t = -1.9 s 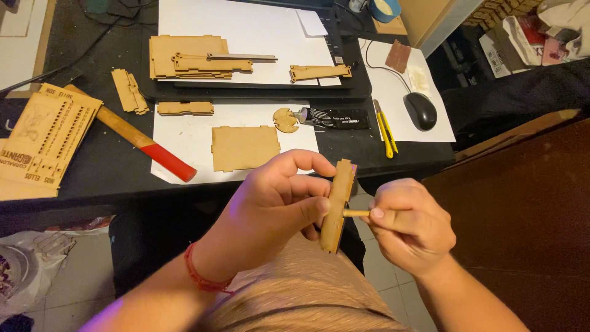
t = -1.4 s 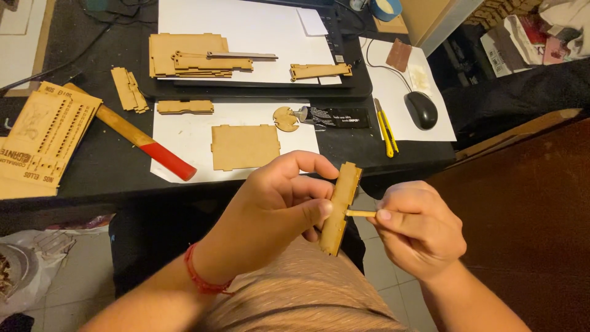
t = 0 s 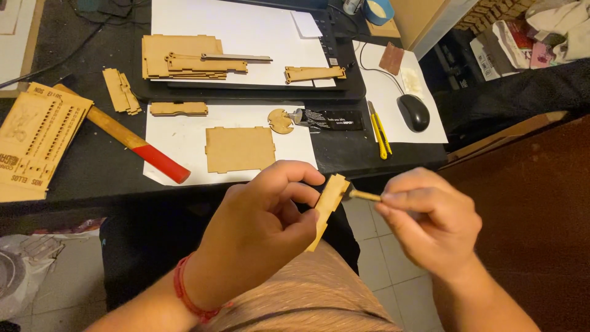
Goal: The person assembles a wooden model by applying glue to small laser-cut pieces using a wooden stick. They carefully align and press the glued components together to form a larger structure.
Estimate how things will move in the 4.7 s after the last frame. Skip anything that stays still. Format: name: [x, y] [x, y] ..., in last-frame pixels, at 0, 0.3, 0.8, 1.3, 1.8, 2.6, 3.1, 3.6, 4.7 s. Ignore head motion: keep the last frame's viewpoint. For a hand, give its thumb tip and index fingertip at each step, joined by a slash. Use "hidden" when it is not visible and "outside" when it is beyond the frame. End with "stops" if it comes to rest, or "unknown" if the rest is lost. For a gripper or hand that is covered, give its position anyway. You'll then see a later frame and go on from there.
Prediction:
short notched wooden side panel: [326, 208] [327, 210] [325, 212] [325, 214] [321, 213] [195, 147] [200, 151] [198, 153] [195, 155]
thin wooden glue stick: [370, 196] [358, 182] [359, 184] [357, 175] [357, 174] [303, 146] stops
left hand: [311, 218]/[318, 189] [311, 221]/[319, 189] [309, 223]/[320, 191] [308, 226]/[319, 192] [306, 224]/[315, 189] [191, 145]/[185, 131] [193, 153]/[193, 135] [192, 154]/[192, 136] [197, 151]/[189, 131]
right hand: [377, 203]/[384, 204] [370, 189]/[375, 187] [379, 189]/[380, 183] [374, 175]/[373, 167] [377, 170]/[369, 164] [312, 146]/[313, 143] [234, 196]/[228, 162] [234, 198]/[221, 164] [233, 187]/[220, 160]

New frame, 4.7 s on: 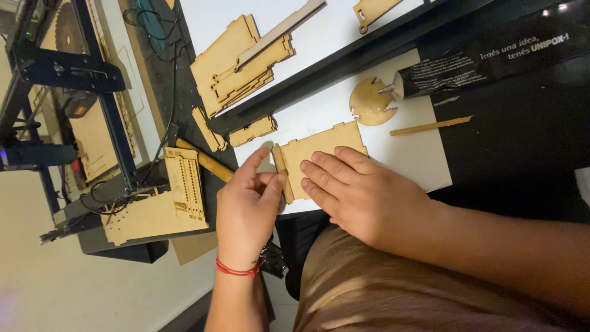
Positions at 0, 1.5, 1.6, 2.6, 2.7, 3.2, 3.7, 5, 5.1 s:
short notched wooden side panel: [282, 173] [276, 173] [274, 175] [234, 186] stops
long wooden side panel with ring tab: [281, 32] [281, 32] [281, 32] [281, 32] [281, 32] [281, 32] [281, 32] [258, 9] [259, 9]
left hand: [278, 177]/[269, 148] [276, 174]/[277, 183] [275, 173]/[285, 178] [265, 204]/[266, 201] [266, 199]/[265, 192] [256, 202]/[251, 208] [229, 207]/[231, 204] [260, 240]/[258, 240] [262, 238]/[260, 238]
right hand: [323, 212]/[302, 183] [323, 206]/[301, 184] [327, 205]/[302, 182] [329, 214]/[314, 177] [333, 212]/[320, 177] [329, 81]/[300, 61] outside outside outside

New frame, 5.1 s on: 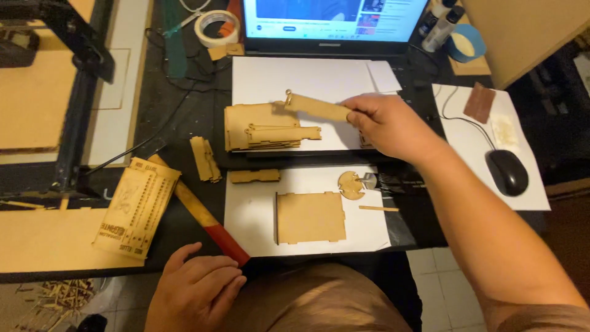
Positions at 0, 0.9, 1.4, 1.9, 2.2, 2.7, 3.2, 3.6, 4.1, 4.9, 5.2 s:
thin wooden glue stick: [378, 208] [379, 208] [374, 197] [362, 190] [361, 191] [374, 188] [388, 177] [387, 187] [382, 189] [382, 192] [389, 185]
long wooden side panel with ring tab: [320, 109] [328, 203] [337, 184] [340, 186] [340, 184] [327, 179] [322, 197] [340, 217] [344, 223] stops
left hand: [242, 277]/[240, 277] [329, 214]/[332, 209] [337, 180]/[338, 181] [335, 181]/[337, 179] [334, 180]/[337, 179] [326, 180]/[328, 181] [324, 200]/[328, 201] [339, 215]/[334, 232] [341, 222]/[338, 237] stops
right hand: [351, 114]/[339, 114] [390, 216]/[386, 200] [384, 206]/[382, 202] [368, 199]/[367, 193] [371, 196]/[366, 194] [387, 188]/[375, 197] [399, 178]/[397, 188] [407, 190]/[400, 183] [401, 193]/[393, 188] [404, 195]/[395, 190] [408, 187]/[401, 186]

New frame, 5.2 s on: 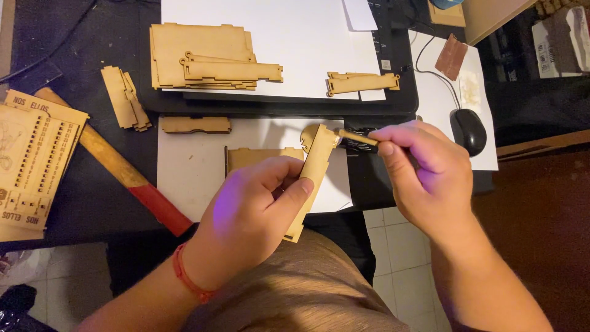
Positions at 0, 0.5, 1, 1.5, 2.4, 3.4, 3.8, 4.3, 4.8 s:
thin wooden glue stick: [360, 138] [357, 148] [371, 144] [366, 169] [355, 178] [358, 193] [347, 212] [351, 207] [343, 201]
long wooden side panel with ring tab: [311, 183] [313, 184] [314, 187] [314, 185] [320, 189] [327, 188] stops
left hand: [308, 183]/[303, 201] [309, 184]/[305, 201] [310, 187]/[310, 201] [310, 188]/[306, 203] [314, 188]/[305, 211] [322, 187]/[307, 211] [322, 187]/[312, 207] [326, 185]/[314, 209] [321, 184]/[294, 211]
right hand: [383, 141]/[375, 140] [379, 149]/[368, 147] [392, 146]/[383, 146] [383, 170]/[376, 165] [376, 184]/[371, 179] [395, 191]/[381, 192] [372, 209]/[363, 206] [376, 205]/[370, 202] [370, 207]/[360, 200]

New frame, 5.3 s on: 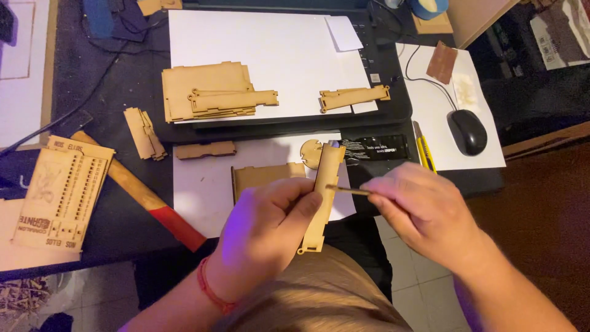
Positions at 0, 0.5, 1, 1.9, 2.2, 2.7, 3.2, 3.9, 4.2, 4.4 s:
thin wooden glue stick: [352, 191] [351, 196] [348, 208] [345, 221] [348, 223] [345, 240] [351, 229] [329, 159] stops
long wooden side panel with ring tab: [323, 196] [322, 197] [325, 198] [329, 202] [329, 199] [322, 189] [310, 177] [302, 159] stops
left hand: [319, 198]/[311, 217] [319, 198]/[315, 213] [322, 198]/[316, 217] [324, 199]/[330, 214] [324, 196]/[321, 215] [316, 189]/[314, 206] [304, 178]/[314, 183] [296, 150]/[304, 156] stops
right hand: [374, 199]/[366, 189] [372, 199]/[364, 186] [371, 211]/[360, 198] [358, 223]/[352, 214] [366, 223]/[357, 211] [360, 241]/[358, 230] [370, 239]/[365, 225] [334, 169]/[333, 166] stops

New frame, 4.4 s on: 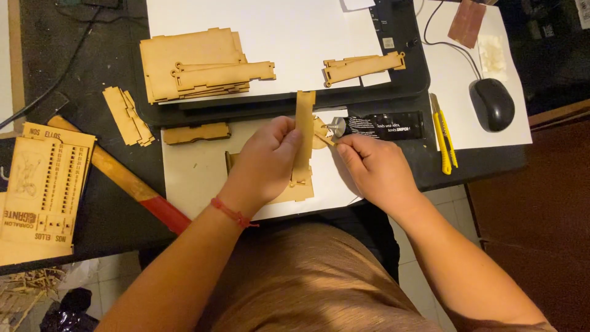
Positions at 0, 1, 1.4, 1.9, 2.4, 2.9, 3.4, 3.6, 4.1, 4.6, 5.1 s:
thin wooden glue stick: [329, 140] [376, 91] [340, 181] [339, 203] [342, 212] [349, 206] [347, 209] [349, 222] [356, 206] [361, 216] [372, 221]
long wooden side panel with ring tab: [303, 140] [298, 153] [300, 148] [305, 152] [309, 154] [313, 154] [321, 159] [324, 162] [329, 166] [337, 185] [330, 174]
left hand: [293, 129]/[307, 134] [290, 143]/[301, 150] [286, 141]/[304, 148] [297, 151]/[303, 169] [302, 152]/[306, 172] [307, 154]/[305, 172] [315, 161]/[312, 178] [317, 161]/[306, 185] [322, 164]/[338, 171] [335, 177]/[341, 193] [323, 171]/[330, 180]
right hand: [343, 147]/[336, 148] [389, 96]/[378, 121] [357, 186]/[354, 185] [351, 210]/[359, 205] [357, 218]/[362, 211] [363, 212]/[372, 207] [361, 214]/[367, 209] [370, 224]/[371, 215] [372, 210]/[377, 203] [373, 221]/[378, 212] [388, 229]/[394, 219]

